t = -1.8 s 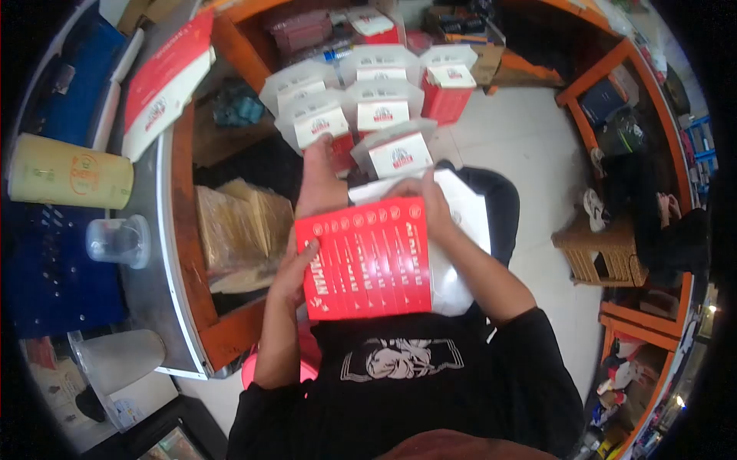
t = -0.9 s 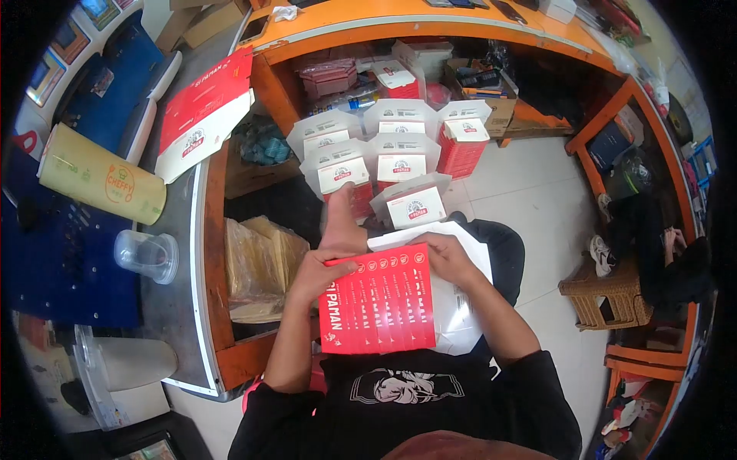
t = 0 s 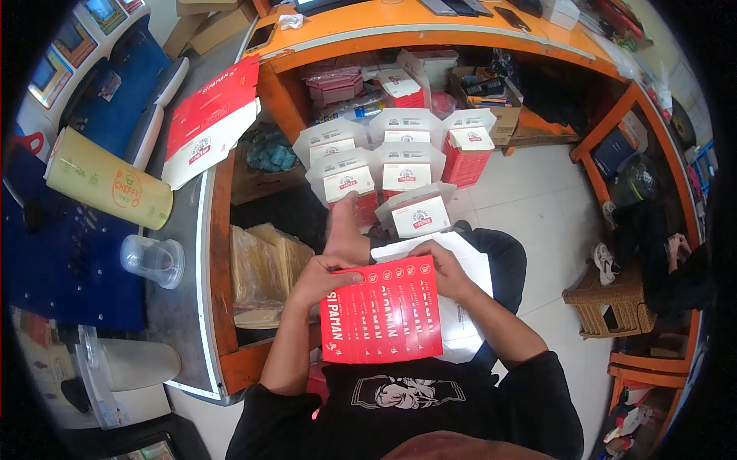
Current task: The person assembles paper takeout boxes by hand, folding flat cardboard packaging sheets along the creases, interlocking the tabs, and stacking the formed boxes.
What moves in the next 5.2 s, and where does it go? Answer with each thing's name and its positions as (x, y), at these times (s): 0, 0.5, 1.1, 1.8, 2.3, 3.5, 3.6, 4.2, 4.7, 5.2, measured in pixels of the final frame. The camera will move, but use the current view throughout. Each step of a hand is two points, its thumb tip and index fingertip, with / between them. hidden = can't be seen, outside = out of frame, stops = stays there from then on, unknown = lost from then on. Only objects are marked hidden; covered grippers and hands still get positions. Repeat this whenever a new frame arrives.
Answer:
stack of nested red and white takeout boxes: (397, 307) (398, 307) (404, 322) stops
red and white cardboard takeout box sheet: (212, 122) (212, 122) (212, 122) (222, 96) (174, 61) (508, 182) (542, 178) (588, 193) (587, 190) (566, 154)
left hand: (359, 279)/(359, 272) (394, 274)/(374, 271) (260, 119)/(239, 113) (193, 101)/(193, 99) (117, 83)/(140, 73) (482, 193)/(416, 107) (487, 201)/(450, 104) (553, 222)/(539, 199) (519, 226)/(491, 172) (499, 203)/(505, 207)
right hand: (414, 267)/(412, 258) (416, 261)/(406, 257) (514, 201)/(496, 200) (526, 203)/(499, 204) unknown

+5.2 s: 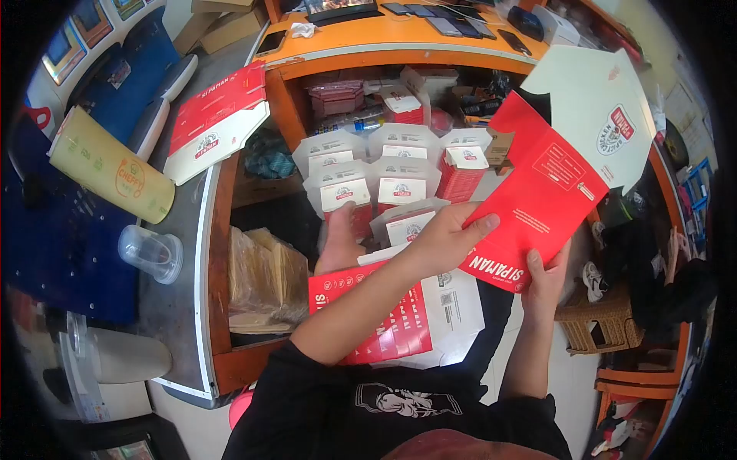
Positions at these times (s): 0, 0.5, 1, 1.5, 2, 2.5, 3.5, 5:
red and white cardboard takeout box sheet: (558, 172) (528, 201) (548, 233) (548, 234) (518, 235) (495, 253) (495, 236) (502, 268)
left hand: (495, 215)/(500, 220) (498, 251)/(512, 244) (508, 296)/(504, 295) (501, 281)/(520, 281) (503, 287)/(514, 287) (510, 296)/(519, 285) (502, 201)/(503, 183) (517, 272)/(529, 256)
right hand: (536, 246)/(557, 217) (531, 235)/(550, 209) (554, 255)/(571, 220) (560, 277)/(589, 246) (535, 280)/(539, 267) (521, 305)/(519, 273) (480, 323)/(495, 301) (497, 314)/(540, 224)

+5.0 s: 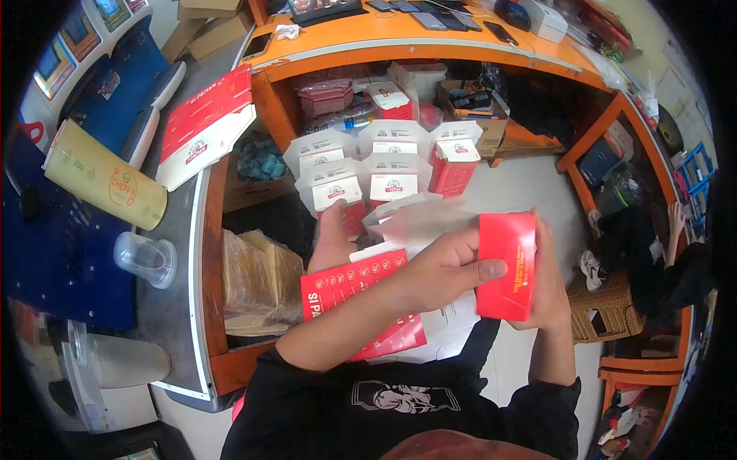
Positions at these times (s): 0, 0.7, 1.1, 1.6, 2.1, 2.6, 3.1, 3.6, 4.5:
red and white cardboard takeout box sheet: (489, 259) (499, 231) (474, 231) (460, 238) (448, 246) (454, 245) (439, 232) (464, 219) (475, 200)
left hand: (504, 262)/(517, 245) (477, 228)/(510, 227) (472, 297)/(485, 282) (464, 271)/(448, 259) (463, 243)/(442, 253) (458, 275)/(463, 277) (448, 272)/(444, 268) (467, 211)/(469, 202) (461, 148)/(473, 141)
right hand: (488, 305)/(528, 212) (511, 302)/(522, 238) (536, 225)/(522, 213) (526, 272)/(530, 267) (526, 247)/(525, 236) (493, 261)/(508, 241) (482, 264)/(481, 253) (490, 239)/(502, 213) (478, 264)/(487, 263)

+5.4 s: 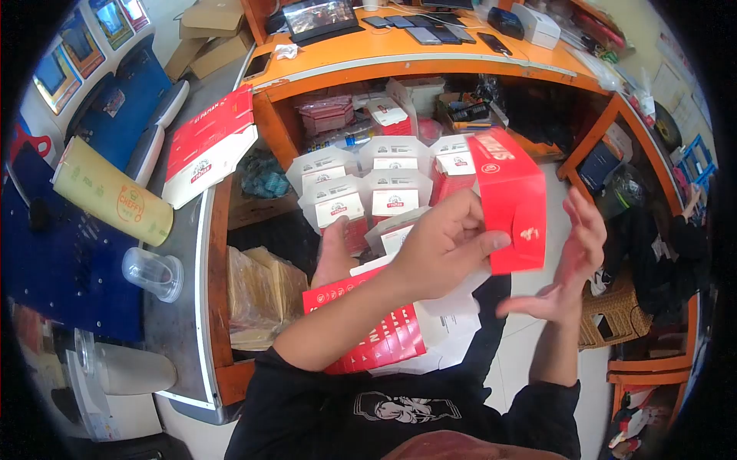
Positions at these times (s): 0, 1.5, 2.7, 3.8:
red and white cardboard takeout box sheet: (501, 213) (443, 266) (442, 239) (456, 233)
left hand: (499, 247)/(500, 228) (394, 203)/(446, 212) (390, 201)/(394, 197) (427, 238)/(422, 194)
right hand: (499, 287)/(568, 223) (505, 319)/(489, 236) (481, 260)/(492, 226) (465, 301)/(471, 268)

